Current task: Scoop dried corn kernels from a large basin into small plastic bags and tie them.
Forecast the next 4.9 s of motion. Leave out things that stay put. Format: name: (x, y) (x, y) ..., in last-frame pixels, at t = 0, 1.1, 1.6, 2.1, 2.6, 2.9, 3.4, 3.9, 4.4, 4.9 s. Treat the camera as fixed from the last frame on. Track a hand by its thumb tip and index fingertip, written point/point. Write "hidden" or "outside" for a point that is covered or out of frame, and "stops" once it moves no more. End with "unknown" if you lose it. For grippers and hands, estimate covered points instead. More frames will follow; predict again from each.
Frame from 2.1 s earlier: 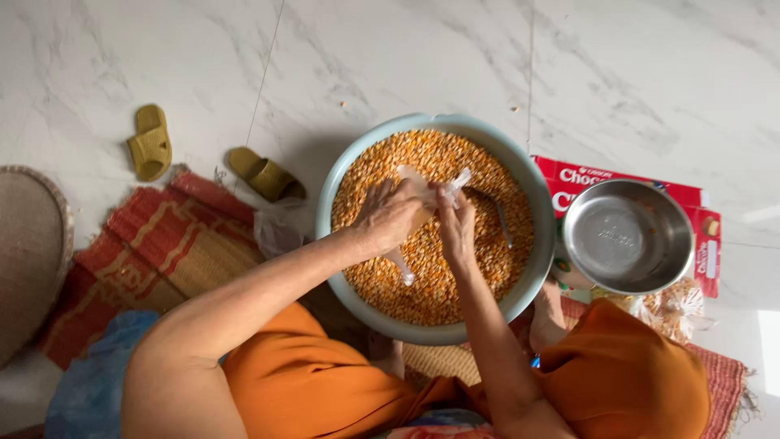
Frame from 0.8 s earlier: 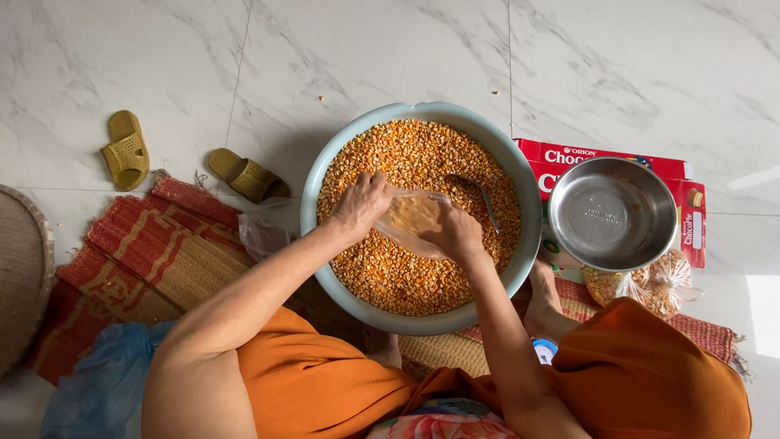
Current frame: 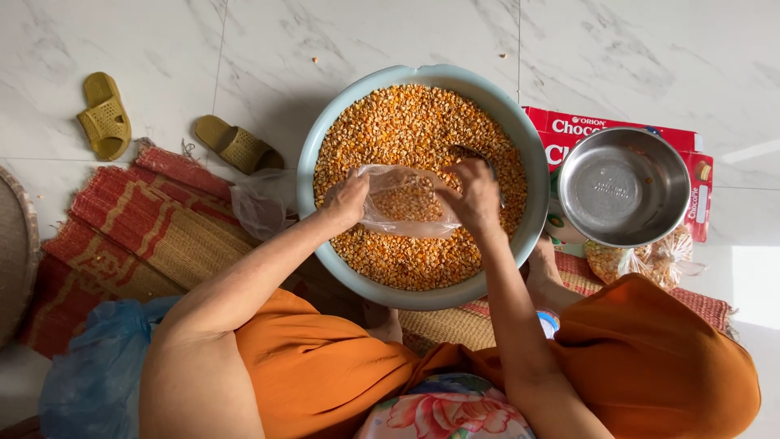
large metal spoon: (475, 157) (471, 174) (461, 166) (408, 208) (449, 200) (441, 188) (497, 143) (445, 170) (436, 172) (409, 203)
left hand: (354, 204)/(360, 177) (362, 210)/(367, 181) (374, 208)/(375, 182) (364, 209)/(367, 183) (367, 206)/(367, 169) (366, 207)/(368, 167) (374, 216)/(378, 175) (374, 217)/(377, 184) stops
right hand: (436, 193)/(446, 167) (505, 179)/(496, 176) (511, 165)/(495, 162) (441, 198)/(431, 200) (470, 193)/(467, 188) (483, 186)/(475, 177) (514, 166)/(514, 156) (478, 178)/(467, 172) (487, 168)/(470, 162) (446, 191)/(434, 192)

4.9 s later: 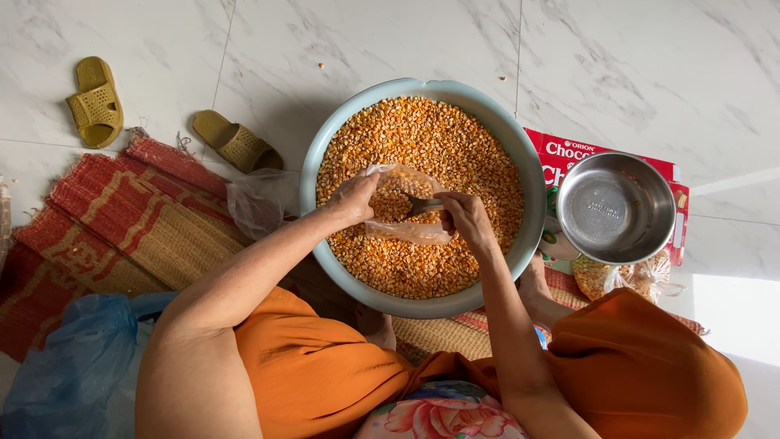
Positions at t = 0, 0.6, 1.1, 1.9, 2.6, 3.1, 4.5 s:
large metal spoon: (416, 204) (455, 190) (512, 162) (450, 180) (429, 195) (443, 201) (456, 187)
right hand: (446, 197)/(434, 197) (481, 192)/(473, 183) (527, 181)/(526, 171) (486, 186)/(474, 181) (464, 188)/(449, 190) (463, 194)/(454, 193) (482, 189)/(470, 185)

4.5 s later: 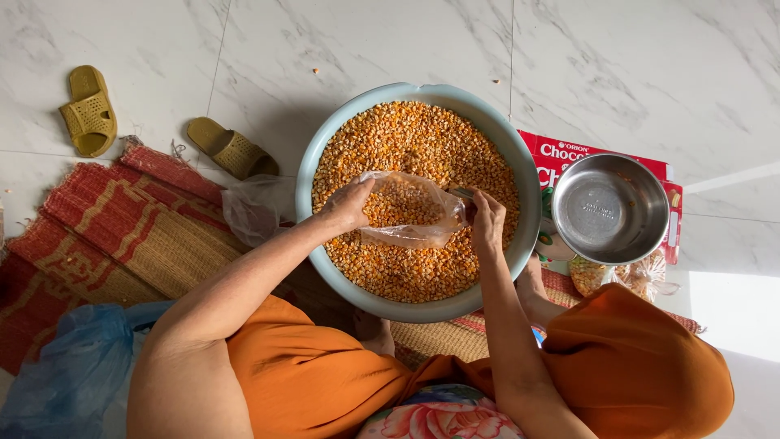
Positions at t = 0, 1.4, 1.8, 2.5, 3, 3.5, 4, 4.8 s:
large metal spoon: (451, 189) (434, 204) (451, 197) (476, 177) (446, 193) (448, 172) (414, 202) (449, 182)
right hand: (477, 192)/(465, 188) (459, 193)/(448, 197) (472, 195)/(465, 188) (497, 187)/(494, 180) (468, 195)/(455, 193) (493, 179)/(478, 174) (449, 197)/(436, 195) (490, 186)/(480, 179)

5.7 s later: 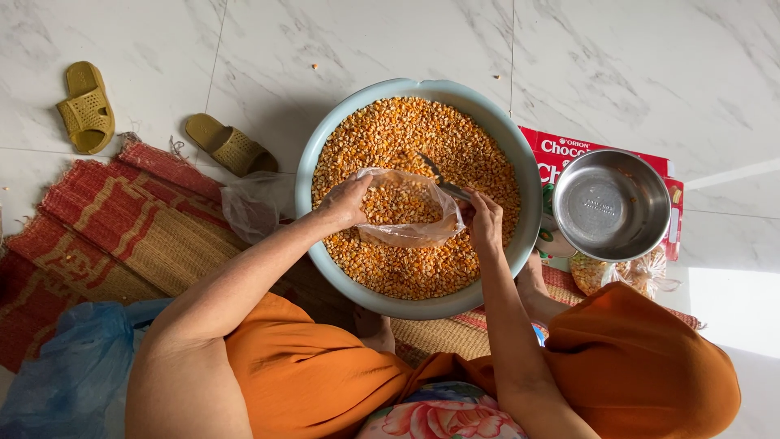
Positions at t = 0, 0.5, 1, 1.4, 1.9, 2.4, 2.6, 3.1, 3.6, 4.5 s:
clear plastic bag: (407, 207) (405, 207) (402, 208) (404, 209) (404, 207) (403, 209) (399, 213) (424, 210) (420, 210) (406, 220)
large metal spoon: (441, 179) (446, 168) (417, 195) (431, 198) (492, 153) (468, 169) (468, 169) (468, 169) (468, 169) (469, 183)
left hand: (364, 220)/(369, 180) (364, 221)/(368, 181) (365, 220)/(367, 176) (367, 219)/(369, 177) (364, 217)/(368, 177) (356, 185)/(365, 167) (365, 178)/(365, 162) (392, 169)/(395, 160) (387, 185)/(395, 168) (379, 185)/(384, 172)
right hand: (475, 192)/(463, 188) (492, 176)/(477, 172) (456, 189)/(443, 188) (459, 194)/(448, 192) (516, 172)/(510, 163) (440, 205)/(461, 202) (450, 217)/(458, 218) (502, 195)/(491, 205) (497, 185)/(484, 200) (497, 191)/(489, 186)

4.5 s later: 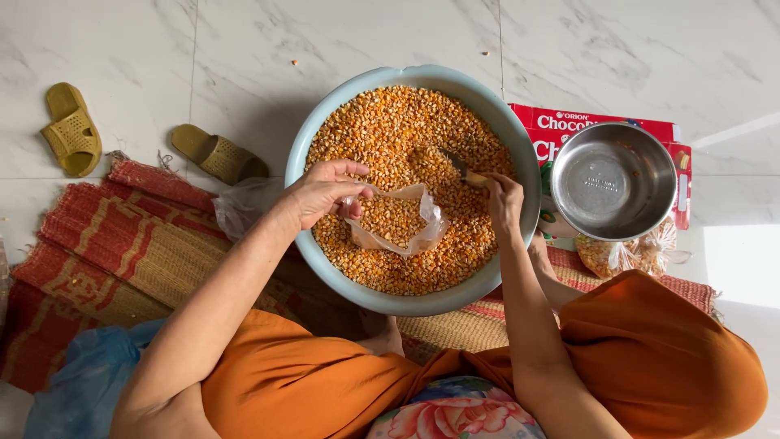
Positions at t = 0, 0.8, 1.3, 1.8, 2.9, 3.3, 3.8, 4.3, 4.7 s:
clear plastic bag: (394, 219) (395, 222) (395, 220) (393, 224) (619, 166) (653, 163) (644, 169) (638, 171) (604, 175)
large metal spoon: (462, 172) (415, 192) (443, 200) (479, 147) (617, 102) (732, 136) (756, 158) (753, 159) (748, 157)
left hand: (361, 186)/(367, 171) (358, 175)/(346, 156) (374, 176)/(359, 150) (443, 235)/(429, 212) (612, 113)/(609, 121) (688, 120)/(678, 127) (683, 142)/(677, 148) (676, 149)/(661, 156) (617, 143)/(614, 144)
right hand: (492, 178)/(483, 173) (459, 179)/(444, 180) (462, 190)/(459, 186) (521, 163)/(512, 153) (617, 168)/(628, 144) (711, 197)/(728, 174) (733, 212)/(749, 192) stops

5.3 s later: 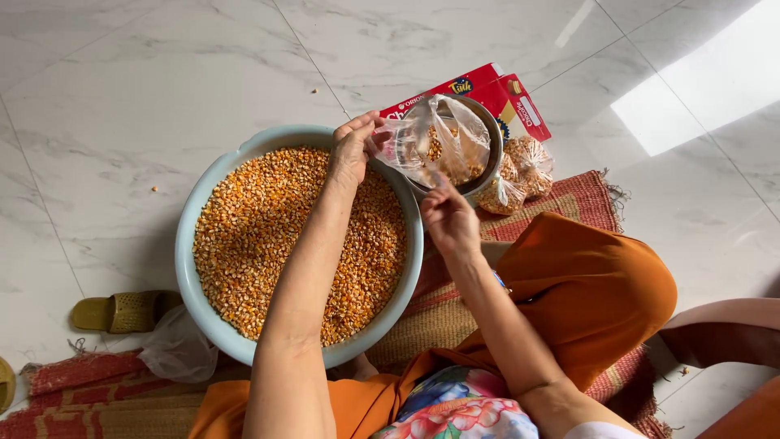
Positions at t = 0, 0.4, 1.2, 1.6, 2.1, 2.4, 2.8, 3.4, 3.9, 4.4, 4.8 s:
clear plastic bag: (441, 143) (458, 149) (466, 147) (466, 149) (456, 150) (456, 145) (446, 143) (447, 144) (447, 144) (451, 147) (453, 147)
large metal spoon: (427, 168) (424, 179) (402, 231) (397, 236) (444, 206) (475, 160) (460, 144) (460, 144) (460, 151) (408, 240) (385, 198)
left hand: (375, 121)/(379, 115) (409, 136)/(411, 122) (450, 122)/(440, 130) (431, 123)/(425, 132) (411, 124)/(409, 131) (409, 118)/(408, 126) (419, 119)/(415, 128) (420, 116)/(417, 124) (414, 118)/(412, 122) (410, 116)/(408, 123) (423, 120)/(420, 127)
right hand: (450, 187)/(441, 171) (452, 227)/(445, 207) (419, 234)/(412, 227) (425, 233)/(413, 232) (488, 204)/(469, 202) (520, 166)/(500, 160) (488, 150)/(477, 144) (495, 147)/(480, 148) (499, 175)/(494, 174) (449, 241)/(436, 233) (405, 219)/(398, 201)

